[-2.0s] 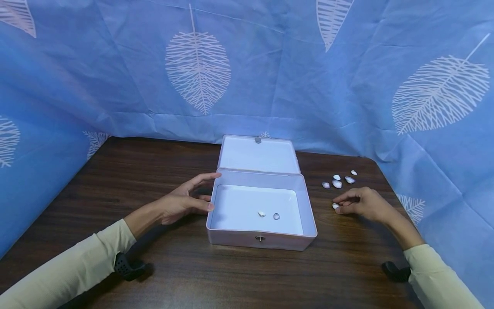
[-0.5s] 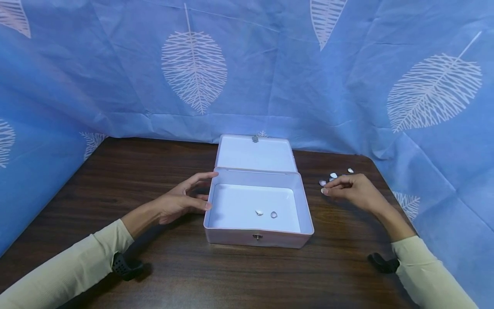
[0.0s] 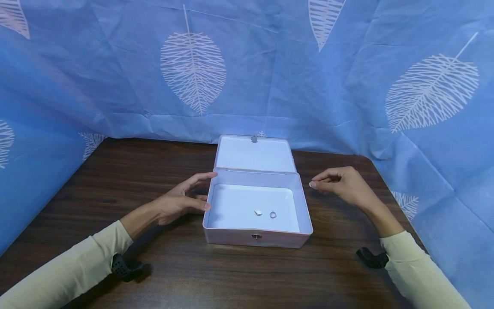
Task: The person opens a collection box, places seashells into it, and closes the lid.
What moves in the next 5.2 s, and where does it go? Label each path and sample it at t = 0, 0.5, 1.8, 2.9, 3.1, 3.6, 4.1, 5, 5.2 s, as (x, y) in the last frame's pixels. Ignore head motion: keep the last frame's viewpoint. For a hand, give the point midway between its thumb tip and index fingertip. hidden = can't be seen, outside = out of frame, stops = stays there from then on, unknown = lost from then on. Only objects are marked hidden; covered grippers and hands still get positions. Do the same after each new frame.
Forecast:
small white seashell: (311, 185) (302, 179) (262, 196) stops
right hand: (317, 183) (307, 179) (287, 186) (325, 175) (331, 174) (338, 178) (340, 183) stops

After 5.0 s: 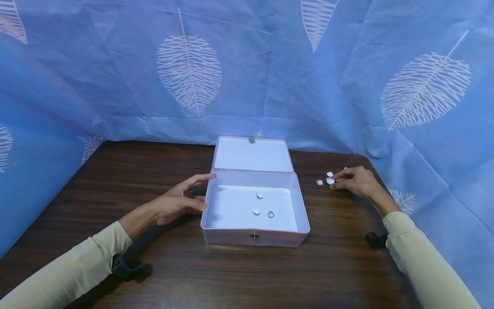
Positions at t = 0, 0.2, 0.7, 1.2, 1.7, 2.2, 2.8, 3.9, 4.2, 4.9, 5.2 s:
large round white seashell: (330, 181) (330, 181) (328, 179) (324, 177) (317, 175) (309, 172) (292, 169) (242, 193) stops
right hand: (337, 183) (338, 183) (336, 181) (332, 180) (324, 179) (316, 177) (298, 173) (274, 185) (277, 185) (291, 180) (300, 179)

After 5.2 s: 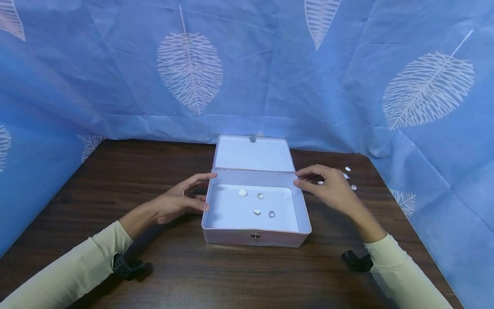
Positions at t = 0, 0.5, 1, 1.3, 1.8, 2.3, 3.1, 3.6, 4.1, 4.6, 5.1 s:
round purplish seashell: (320, 182) (320, 182) (320, 182) (320, 182) (321, 182) (320, 182) (316, 182) (313, 180) (309, 179) (305, 173) (294, 178)
right hand: (302, 179) (320, 178) (331, 180) (329, 182) (326, 183) (326, 183) (321, 183) (318, 182) (314, 181) (310, 175) (299, 179)

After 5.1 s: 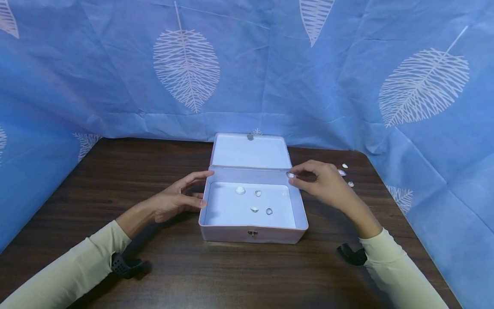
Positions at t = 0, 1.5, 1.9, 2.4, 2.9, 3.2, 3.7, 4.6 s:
round purplish seashell: (291, 175) (276, 209) stops
right hand: (296, 177) (290, 183) (300, 179) (317, 179) (335, 178) (346, 174) (359, 179) (357, 184)

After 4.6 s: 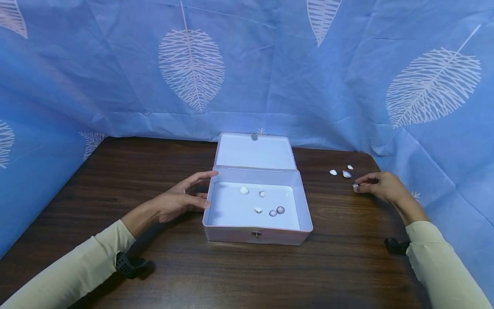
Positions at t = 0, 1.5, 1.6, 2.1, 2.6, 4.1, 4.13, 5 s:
tiny pale seashell: (356, 185) (344, 177) (340, 176) (319, 174) (299, 175) (269, 209) stops
right hand: (362, 186) (348, 177) (344, 177) (323, 174) (305, 176) (291, 181) (291, 181) (312, 174)

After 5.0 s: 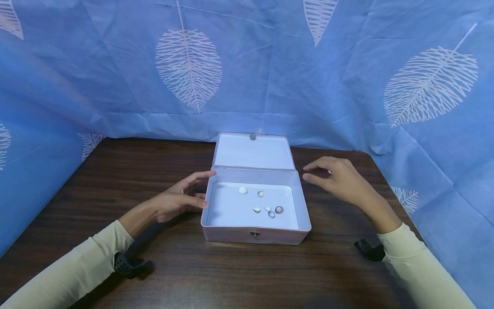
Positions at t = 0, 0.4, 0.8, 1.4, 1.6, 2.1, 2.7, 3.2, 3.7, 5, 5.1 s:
elongated white seashell: (344, 173) (344, 173) (344, 173) (344, 173) (344, 173) (344, 173) (345, 173) (343, 174) (338, 176) (318, 168) (315, 167)
right hand: (310, 173) (323, 170) (348, 167) (355, 173) (355, 173) (353, 174) (353, 175) (351, 176) (345, 179) (323, 170) (320, 170)

